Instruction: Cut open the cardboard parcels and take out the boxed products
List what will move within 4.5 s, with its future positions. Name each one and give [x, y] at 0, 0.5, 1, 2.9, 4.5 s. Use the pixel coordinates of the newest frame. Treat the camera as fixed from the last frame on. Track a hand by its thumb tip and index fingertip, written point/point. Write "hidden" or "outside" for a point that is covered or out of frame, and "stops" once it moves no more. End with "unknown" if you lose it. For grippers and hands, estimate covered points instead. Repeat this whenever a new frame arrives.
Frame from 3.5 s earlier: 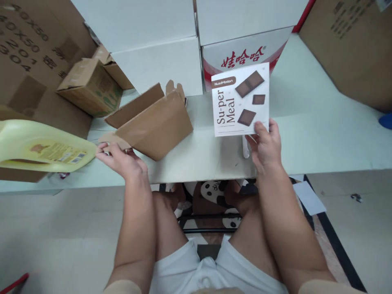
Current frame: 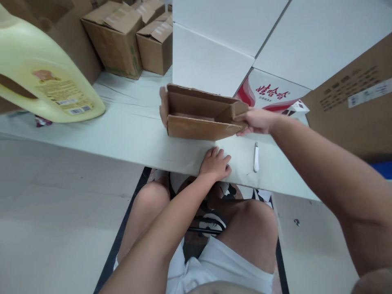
open brown cardboard box: [202, 114] hidden hidden [292, 104] hidden
cardboard parcel with green print: [115, 41] [115, 41] [115, 41] [122, 46] [213, 129]
left hand: [228, 166]/[227, 159] [227, 164]/[227, 156] [225, 165]/[225, 157] [142, 56]/[114, 24] [195, 146]/[192, 133]

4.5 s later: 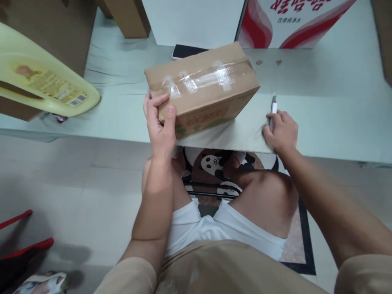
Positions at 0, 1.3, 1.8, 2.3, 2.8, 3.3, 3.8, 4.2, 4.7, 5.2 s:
white utility knife: [273, 113] [247, 26] [202, 107] [200, 102] [228, 93] [239, 91] [277, 88] [290, 85] [296, 79] [295, 75]
cardboard parcel with green print: [202, 90] [154, 54] [167, 64] [178, 72] [183, 75] [191, 77] [195, 78] [203, 84] [206, 86] [212, 91]
left hand: [171, 113]/[167, 98] [169, 121]/[171, 109] unknown
right hand: [265, 125]/[265, 116] [276, 55]/[264, 12] [199, 126]/[189, 117] [198, 111]/[193, 111] [222, 99]/[217, 104] [233, 98]/[231, 91] [287, 92]/[305, 71] [286, 90]/[298, 68] [285, 73]/[292, 68] [281, 67]/[286, 70]

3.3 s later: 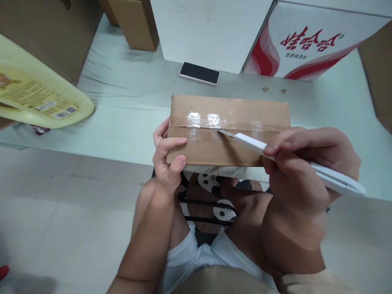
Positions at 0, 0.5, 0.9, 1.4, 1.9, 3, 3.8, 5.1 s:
white utility knife: [294, 163] [329, 155] [340, 152] [330, 133] [329, 131] [331, 136] [358, 157] [280, 138]
left hand: [185, 161]/[184, 144] [184, 161]/[183, 144] [183, 160]/[181, 143] [183, 160]/[181, 142] [181, 151]/[180, 137] [179, 148]/[178, 135] [187, 152]/[183, 138] [181, 151]/[172, 128]
right hand: [271, 153]/[279, 155] [337, 157]/[378, 150] [329, 150]/[355, 136] [319, 123]/[328, 119] [318, 118]/[322, 121] [311, 131]/[325, 134] [329, 146]/[333, 155] [273, 145]/[271, 133]

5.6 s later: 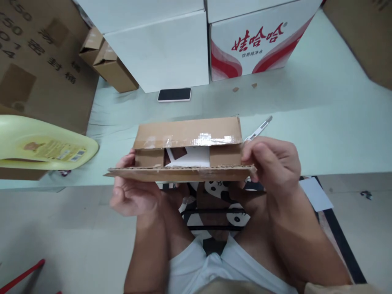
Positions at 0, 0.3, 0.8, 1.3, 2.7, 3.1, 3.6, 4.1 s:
cardboard parcel with green print: [187, 152] [187, 161] [188, 152] [188, 144] [197, 147] stops
white Super Meal product box: [189, 157] [189, 157] [189, 157] [194, 145] hidden [235, 224] outside outside
left hand: [115, 189]/[133, 162] [105, 204]/[142, 190] [145, 159]/[153, 155] [180, 159]/[196, 131] unknown
right hand: [252, 143]/[239, 163] [219, 172]/[222, 159] [214, 188]/[207, 148] [224, 158]/[213, 142] outside/[271, 156] [267, 230]/[287, 187] unknown

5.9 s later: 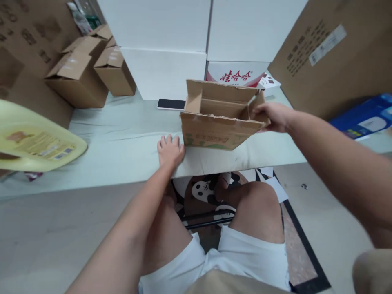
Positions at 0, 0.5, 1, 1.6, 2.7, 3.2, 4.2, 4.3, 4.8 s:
cardboard parcel with green print: [222, 117] [238, 105] [300, 101] [283, 78] stops
small plain taped cardboard parcel: [77, 79] [77, 79] [77, 79] [77, 79] [77, 79] [84, 84] [182, 139] [196, 144] [205, 149]
left hand: [180, 145]/[177, 139] [180, 146]/[178, 140] [179, 146]/[172, 136] [178, 145]/[172, 137] [131, 110]/[124, 102] [90, 92]/[66, 75] [177, 163]/[166, 144] [190, 168]/[179, 149] [198, 173]/[188, 155]
right hand: [250, 113]/[247, 111] [278, 128]/[267, 125] [324, 117]/[306, 108] [299, 84]/[279, 91] [236, 144]/[236, 141] [236, 147]/[237, 142] [236, 143]/[236, 139] [236, 143]/[236, 139] [241, 143]/[239, 139]

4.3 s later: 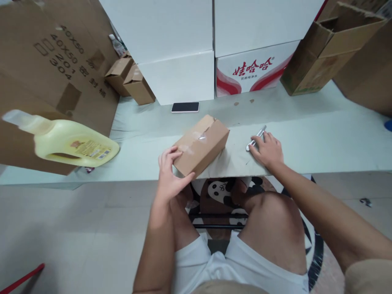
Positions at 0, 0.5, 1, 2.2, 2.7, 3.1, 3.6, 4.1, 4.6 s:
white utility knife: [256, 139] [260, 136] [281, 126] [214, 132] [256, 121] [259, 118] [263, 118] [270, 119] [275, 122]
small plain taped cardboard parcel: [201, 147] [209, 153] [208, 152] [213, 156] stops
left hand: [191, 171]/[180, 154] [198, 178]/[188, 159] [175, 163]/[187, 160] [182, 166]/[184, 157] [182, 164]/[183, 156] [181, 163]/[183, 156] stops
right hand: [250, 145]/[251, 139] [257, 144]/[255, 139] [279, 133]/[284, 114] [208, 134]/[214, 142] [254, 108]/[250, 128] [246, 112]/[246, 126] [248, 115]/[247, 129] [254, 113]/[252, 125] [269, 117]/[261, 125]

